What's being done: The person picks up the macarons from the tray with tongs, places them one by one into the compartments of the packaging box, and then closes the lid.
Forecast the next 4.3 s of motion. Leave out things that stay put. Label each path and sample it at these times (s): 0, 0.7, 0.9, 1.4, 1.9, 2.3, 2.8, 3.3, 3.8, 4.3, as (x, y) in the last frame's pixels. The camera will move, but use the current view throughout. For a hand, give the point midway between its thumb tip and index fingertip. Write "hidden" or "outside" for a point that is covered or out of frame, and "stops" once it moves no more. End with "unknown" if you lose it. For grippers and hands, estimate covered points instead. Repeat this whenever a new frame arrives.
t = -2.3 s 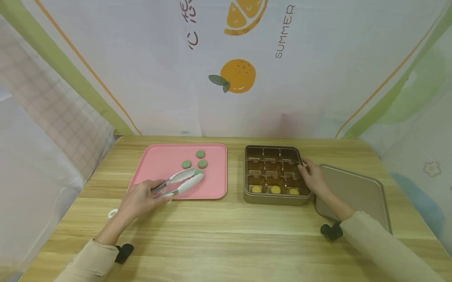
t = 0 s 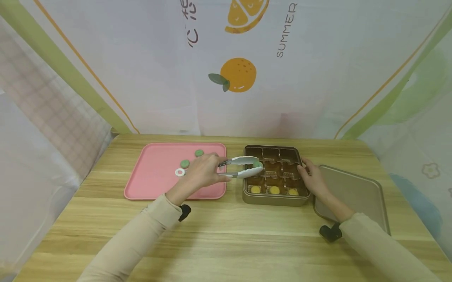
white-tipped metal tongs: (232, 168) (232, 169) (231, 169) (214, 171) (189, 174) (174, 176) (165, 176) stops
green macaron: (258, 164) (256, 169) (256, 170) stops
left hand: (226, 171) (226, 172) (224, 173) (208, 175) (182, 176) (167, 177) (157, 177) (153, 177) stops

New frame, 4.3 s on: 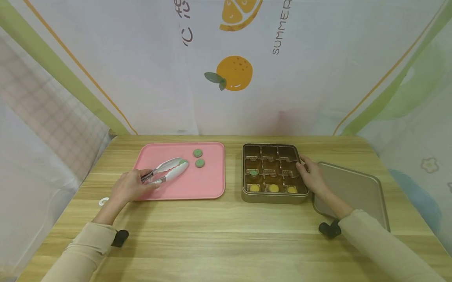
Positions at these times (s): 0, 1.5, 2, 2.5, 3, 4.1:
white-tipped metal tongs: (160, 175) (167, 173) (179, 170) (198, 168) (219, 167) (244, 168)
green macaron: (183, 161) (191, 156) (204, 154) (224, 154) (246, 156) (272, 164)
left hand: (151, 178) (159, 174) (173, 172) (192, 171) (212, 171) (239, 171)

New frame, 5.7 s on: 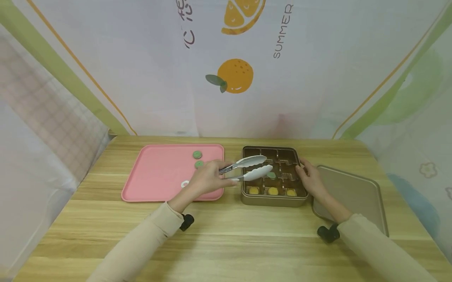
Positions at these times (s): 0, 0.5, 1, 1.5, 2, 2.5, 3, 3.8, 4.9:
white-tipped metal tongs: (238, 171) (210, 171) (182, 173) (174, 176) (176, 176) (177, 176) (177, 176) (182, 174) (234, 170)
green macaron: (198, 164) (198, 164) (198, 164) (198, 164) (198, 164) (198, 164) (200, 164) (206, 160) (261, 160)
left hand: (232, 174) (202, 174) (175, 174) (166, 178) (168, 178) (169, 178) (169, 178) (175, 176) (227, 171)

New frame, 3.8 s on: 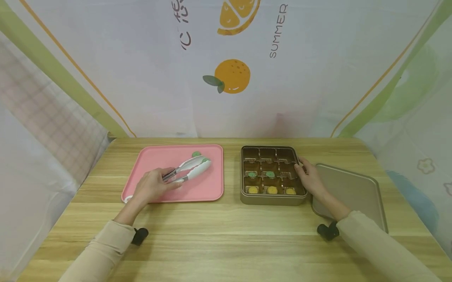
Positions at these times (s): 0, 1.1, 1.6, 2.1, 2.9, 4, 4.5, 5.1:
white-tipped metal tongs: (181, 175) (232, 169) (249, 170) (258, 171) (262, 172) (253, 168) (240, 167) (223, 166)
green macaron: (205, 161) (260, 159) (276, 162) (286, 166) (288, 168) (285, 174) stops
left hand: (174, 177) (225, 171) (242, 171) (253, 171) (258, 173) (247, 169) (233, 169) (216, 168)

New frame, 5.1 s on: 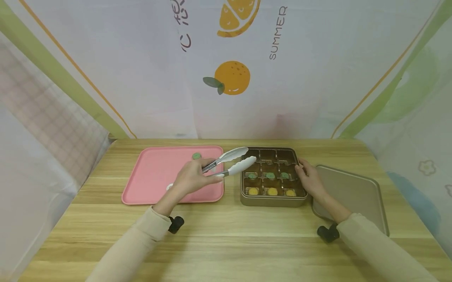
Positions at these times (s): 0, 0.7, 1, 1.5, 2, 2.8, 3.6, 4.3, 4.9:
white-tipped metal tongs: (222, 167) (203, 170) (197, 171) (187, 171) (180, 171) (174, 168) stops
left hand: (216, 169) (197, 172) (190, 173) (180, 173) (173, 173) (167, 170) stops

